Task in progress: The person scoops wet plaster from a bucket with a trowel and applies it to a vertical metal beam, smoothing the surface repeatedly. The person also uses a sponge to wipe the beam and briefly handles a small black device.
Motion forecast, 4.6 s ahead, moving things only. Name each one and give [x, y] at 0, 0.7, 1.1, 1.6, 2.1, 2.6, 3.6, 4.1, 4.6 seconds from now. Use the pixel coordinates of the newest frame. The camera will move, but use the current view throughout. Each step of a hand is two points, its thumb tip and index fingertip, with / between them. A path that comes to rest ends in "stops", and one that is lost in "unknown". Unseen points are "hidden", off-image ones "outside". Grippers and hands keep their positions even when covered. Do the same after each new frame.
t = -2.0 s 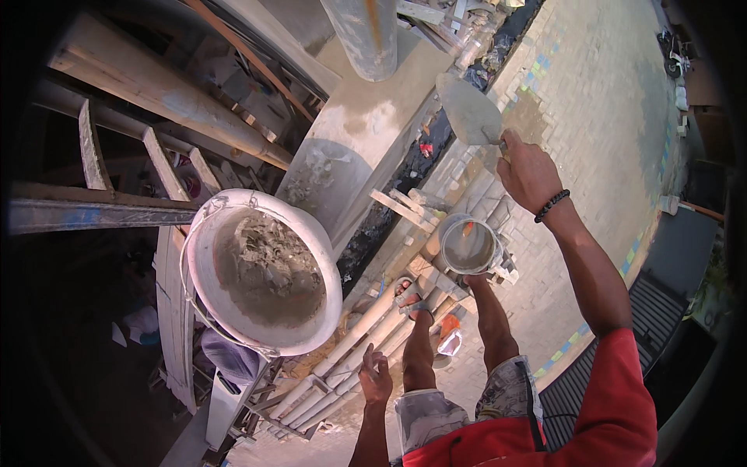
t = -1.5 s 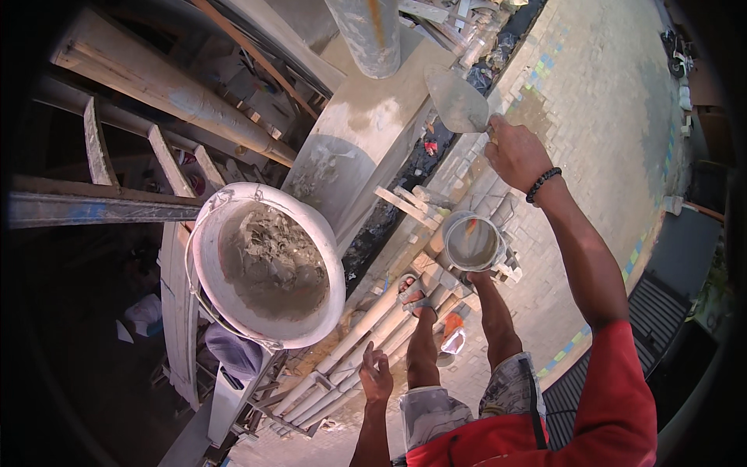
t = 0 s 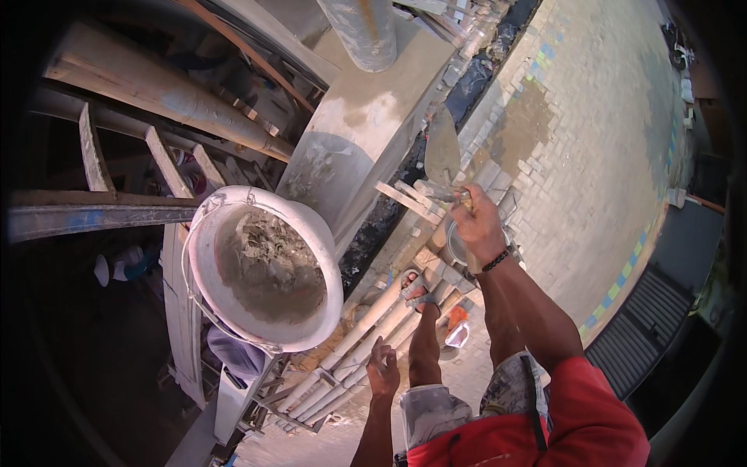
steel trowel with wooden handle: [444, 161] [438, 126] [443, 143] [416, 150] [405, 176] [401, 181] [462, 130] [409, 174] [450, 115]
right hand: [453, 202]/[459, 191] [479, 160]/[480, 141] [451, 193]/[455, 185] [405, 175]/[408, 172] [406, 198]/[409, 196] [410, 210]/[413, 208] [462, 159]/[465, 156] [423, 193]/[428, 191] [482, 149]/[487, 138]

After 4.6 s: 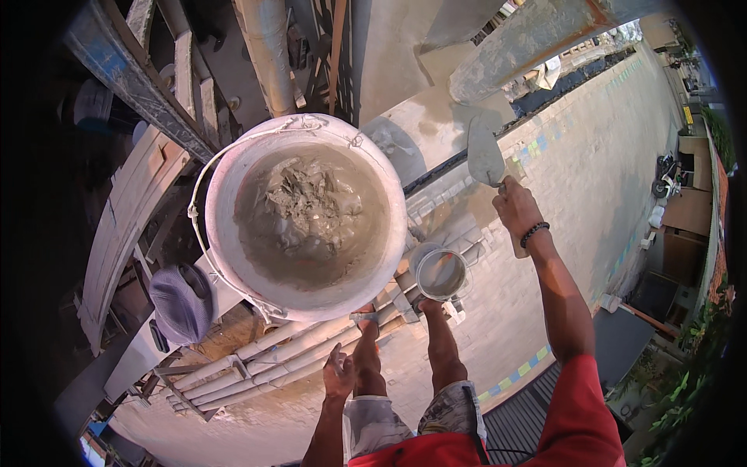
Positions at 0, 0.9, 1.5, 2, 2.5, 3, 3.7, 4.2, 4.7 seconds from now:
steel trowel with wooden handle: [487, 163] [474, 205] [496, 244] [545, 272] [535, 300] [527, 299] [518, 290] [503, 202] [461, 167]
left hand: [350, 358]/[340, 344] [347, 365]/[337, 353] [417, 352]/[408, 320] [407, 94]/[422, 69] [396, 82]/[403, 69] [397, 80]/[389, 71] [386, 77]/[399, 70] [446, 159]/[466, 134] [388, 392]/[388, 364]
right hand: [501, 198]/[506, 192] [490, 252]/[493, 243] [503, 292]/[507, 281] [541, 318]/[544, 307] [528, 341]/[532, 329] [521, 339]/[526, 328] [514, 332]/[518, 321] [515, 253]/[521, 231] [487, 208]/[492, 193]

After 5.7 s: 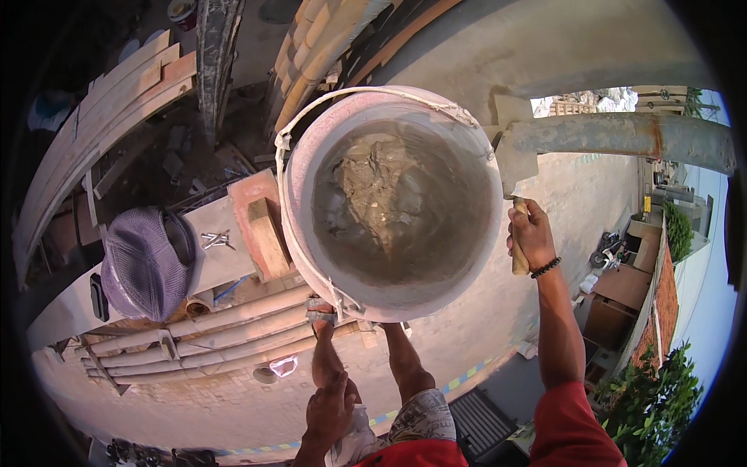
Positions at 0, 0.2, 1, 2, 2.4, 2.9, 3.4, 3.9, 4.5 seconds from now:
steel trowel with wooden handle: [511, 173] [513, 192] [522, 210] [515, 193] [506, 183] [489, 182] [488, 190] [517, 204] [494, 199]
left hand: [353, 399]/[343, 374] [354, 399]/[345, 375] [366, 401]/[357, 400] [394, 395]/[385, 382] stops
right hand: [513, 211]/[511, 207] [519, 229]/[516, 223] [526, 246]/[525, 241] [519, 227]/[516, 222] [509, 223]/[508, 215] [500, 221]/[500, 212] [501, 229]/[500, 219] [515, 240]/[517, 231] [504, 235]/[502, 231]

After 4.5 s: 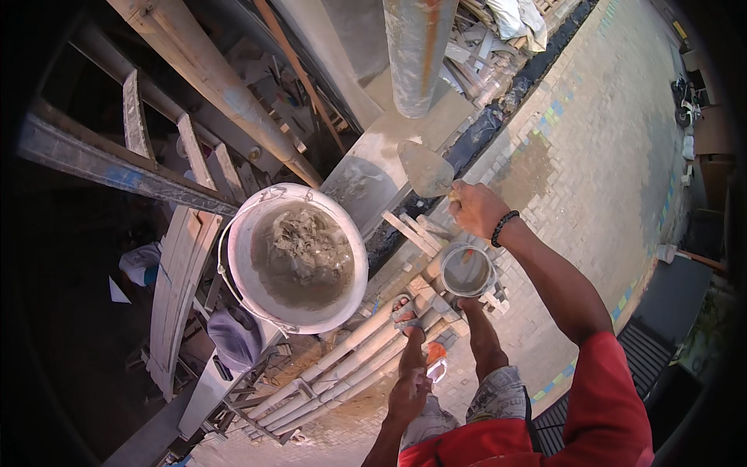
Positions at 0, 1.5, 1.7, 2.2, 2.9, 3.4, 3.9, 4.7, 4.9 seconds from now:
steel trowel with wooden handle: [430, 174] [426, 150] [433, 174] [433, 168] [462, 147] [454, 188] [416, 195] [477, 171] [473, 152]
right hand: [459, 201]/[465, 194] [449, 184]/[456, 175] [468, 201]/[472, 189] [454, 196]/[463, 189] [475, 185]/[480, 180] [453, 226]/[453, 220] [416, 218]/[415, 217] [491, 208]/[499, 200] [493, 186]/[501, 179]

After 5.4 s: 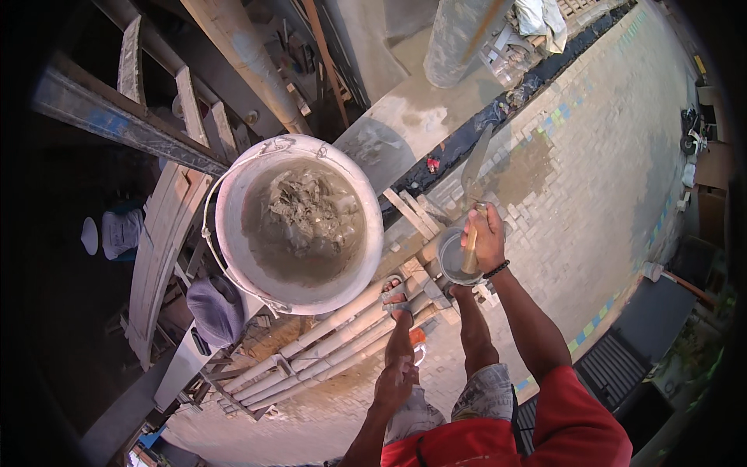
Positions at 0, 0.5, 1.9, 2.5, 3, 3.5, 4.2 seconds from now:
steel trowel with wooden handle: [473, 170] [405, 206] [556, 354] [558, 352] [574, 362] [574, 349] [392, 113]
left hand: [414, 369]/[408, 359] [413, 374]/[404, 360] [300, 245]/[315, 241] [326, 280]/[327, 270] [365, 344]/[359, 338] [361, 337]/[355, 330] [346, 371]/[338, 363]
right hand: [470, 209]/[468, 210] [409, 236]/[407, 241] [542, 369]/[543, 369] [546, 374]/[548, 374] [577, 383]/[577, 382] [577, 387]/[577, 386] [432, 196]/[432, 190]

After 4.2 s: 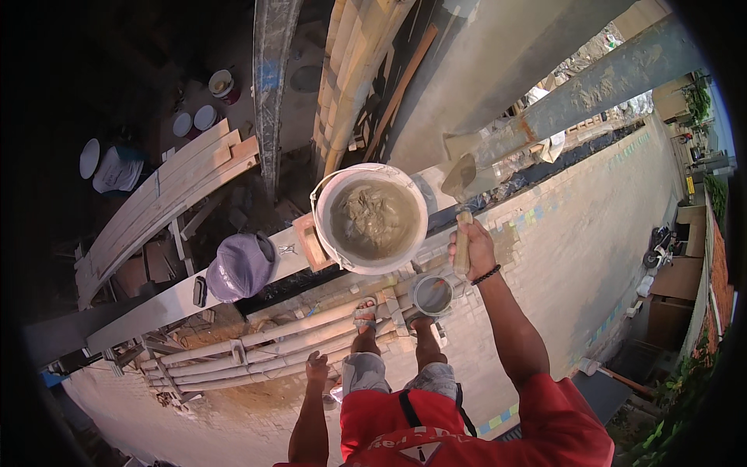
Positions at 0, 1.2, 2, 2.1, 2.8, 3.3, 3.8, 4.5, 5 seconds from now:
steel trowel with wooden handle: [459, 183] [458, 154] [457, 152] [459, 155] [454, 150] [464, 161] [455, 168] [454, 159] [526, 211]
left hand: [324, 360]/[318, 352] [324, 408]/[321, 406] [321, 407]/[318, 405] [321, 406]/[318, 403] [323, 407]/[319, 404] [322, 402]/[319, 400] [324, 402]/[322, 400] [325, 403]/[323, 401] [335, 398]/[331, 395]
right hand: [464, 226]/[462, 224] [456, 168]/[454, 172] [455, 166]/[456, 169] [453, 172]/[454, 175] [449, 163]/[451, 165] [452, 179]/[453, 181] [442, 192]/[450, 186] [441, 180]/[448, 175] [533, 243]/[537, 234]

